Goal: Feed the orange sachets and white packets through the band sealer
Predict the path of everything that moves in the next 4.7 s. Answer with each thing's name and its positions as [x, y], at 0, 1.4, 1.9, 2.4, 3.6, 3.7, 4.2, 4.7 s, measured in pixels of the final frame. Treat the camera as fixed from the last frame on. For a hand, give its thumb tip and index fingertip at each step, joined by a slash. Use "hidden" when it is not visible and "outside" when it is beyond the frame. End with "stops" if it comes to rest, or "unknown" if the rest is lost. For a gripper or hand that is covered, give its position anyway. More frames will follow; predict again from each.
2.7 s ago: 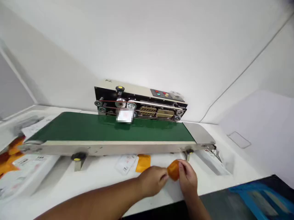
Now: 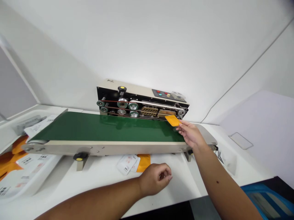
orange sachet: [173, 120] [44, 120] stops
orange sachet: [144, 163] [144, 163] [142, 171] [153, 168] [173, 169] [172, 174] [168, 171] [171, 172]
white printed packet: hidden hidden hidden [153, 180] [155, 200] stops
left hand: [170, 179]/[170, 178] [171, 194]/[170, 194] unknown
right hand: [178, 124]/[178, 121] [174, 149]/[170, 149] [147, 181]/[145, 170] [161, 171]/[155, 168] [178, 163]/[174, 161] [175, 166]/[171, 164] [171, 165]/[166, 163] [174, 164]/[174, 164]

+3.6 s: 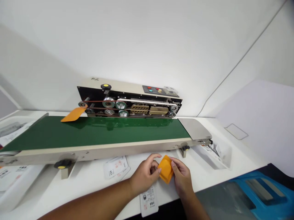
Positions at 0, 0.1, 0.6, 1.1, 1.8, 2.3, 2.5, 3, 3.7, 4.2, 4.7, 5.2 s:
orange sachet: [166, 169] [164, 175] [161, 172] [163, 173] [194, 122] [173, 116] [168, 117] [156, 116] stops
white printed packet: [149, 200] [149, 200] [149, 200] [149, 200] [149, 200] [149, 200] [149, 200] [149, 200] [161, 169] [162, 172] [164, 170] [182, 152]
left hand: [162, 171]/[161, 159] [164, 175]/[164, 159] [159, 172]/[160, 159] [160, 167]/[157, 163] [160, 175]/[161, 167] [160, 180]/[163, 171] [160, 180]/[164, 172] [154, 161]/[155, 159] [159, 168]/[162, 158] [161, 169]/[161, 162] [161, 168]/[159, 161] [165, 180]/[162, 170]
right hand: [172, 162]/[168, 159] [168, 165]/[165, 163] [164, 165]/[160, 163] [167, 163]/[168, 163] [198, 125]/[197, 124] [178, 120]/[179, 119] [172, 120]/[171, 117] [150, 206]/[147, 177] [162, 168]/[168, 154] [163, 165]/[161, 162] [169, 163]/[170, 161] [180, 154]/[180, 156]

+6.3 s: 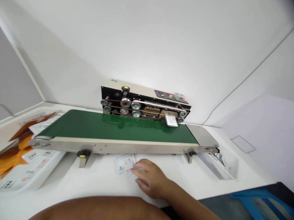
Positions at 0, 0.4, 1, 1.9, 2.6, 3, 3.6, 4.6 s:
white printed packet: [124, 164] [125, 178] [171, 162] [175, 163] [175, 161] [191, 138] [184, 121] [152, 116]
white printed packet: [130, 173] [128, 168] [174, 164] [170, 194] hidden hidden hidden hidden
left hand: outside outside [176, 199]/[179, 197] [168, 170]/[170, 170] outside outside outside outside
right hand: [137, 184]/[130, 174] [130, 188]/[128, 174] [177, 162]/[174, 164] [176, 165]/[178, 156] [177, 163]/[180, 155] [193, 140]/[195, 132] [188, 122]/[189, 120] unknown

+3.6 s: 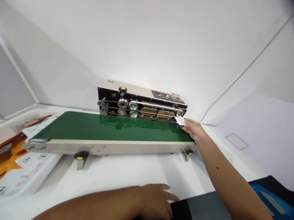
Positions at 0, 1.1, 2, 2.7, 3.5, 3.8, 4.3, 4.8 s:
white printed packet: [180, 120] [150, 116] [150, 116] [150, 116] hidden hidden hidden hidden
bunch of white and orange packets: hidden hidden hidden hidden [242, 141] [241, 141] [176, 164] [173, 161]
left hand: outside outside outside outside outside [174, 207]/[185, 197] [171, 181]/[176, 163] [166, 171]/[172, 168]

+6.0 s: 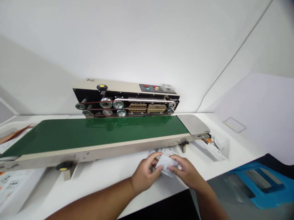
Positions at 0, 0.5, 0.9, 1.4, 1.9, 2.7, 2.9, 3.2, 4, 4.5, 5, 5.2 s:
white printed packet: [167, 164] [168, 171] [181, 154] [175, 114] [135, 113] [135, 113] [135, 113] [135, 113] [135, 113] [135, 113] [135, 113] hidden
white printed packet: hidden hidden hidden hidden hidden [162, 167] [164, 166] [162, 171] [159, 163] [191, 120] [175, 112] [170, 112]
left hand: [162, 167]/[162, 157] [165, 171]/[162, 162] [163, 169]/[159, 159] [161, 171]/[161, 161] [163, 186]/[167, 170] [162, 169]/[165, 163] [160, 165]/[163, 158] [160, 166]/[161, 161] [162, 160]/[156, 160] [162, 164]/[161, 161] [164, 173]/[166, 164] [162, 182]/[169, 165]
right hand: [169, 166]/[165, 162] [174, 164]/[171, 161] [188, 145]/[187, 143] [182, 115]/[185, 116] [184, 123]/[184, 119] [170, 165]/[166, 165] [173, 163]/[172, 157] [171, 166]/[168, 162] [172, 160]/[170, 153] [191, 119]/[190, 118] [182, 111]/[182, 111] [182, 138]/[180, 132]

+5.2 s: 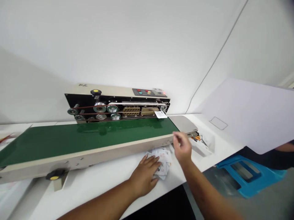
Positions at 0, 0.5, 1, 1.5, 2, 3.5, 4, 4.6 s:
white printed packet: hidden [157, 161] [157, 160] [157, 164] [165, 150] [145, 115] stops
white printed packet: hidden hidden hidden hidden hidden [159, 165] [160, 158] [157, 161]
left hand: [157, 180]/[163, 164] [158, 166]/[159, 157] [153, 159]/[152, 159] [154, 158]/[149, 158] [158, 163]/[156, 161] [150, 161]/[159, 158] [153, 159]/[158, 155] [151, 155]/[153, 152]
right hand: [173, 137]/[171, 132] [158, 169]/[157, 153] [163, 163]/[163, 151] [163, 163]/[163, 157] [170, 150]/[168, 151] [160, 178]/[155, 157] [165, 157]/[160, 154] [165, 162]/[165, 156]

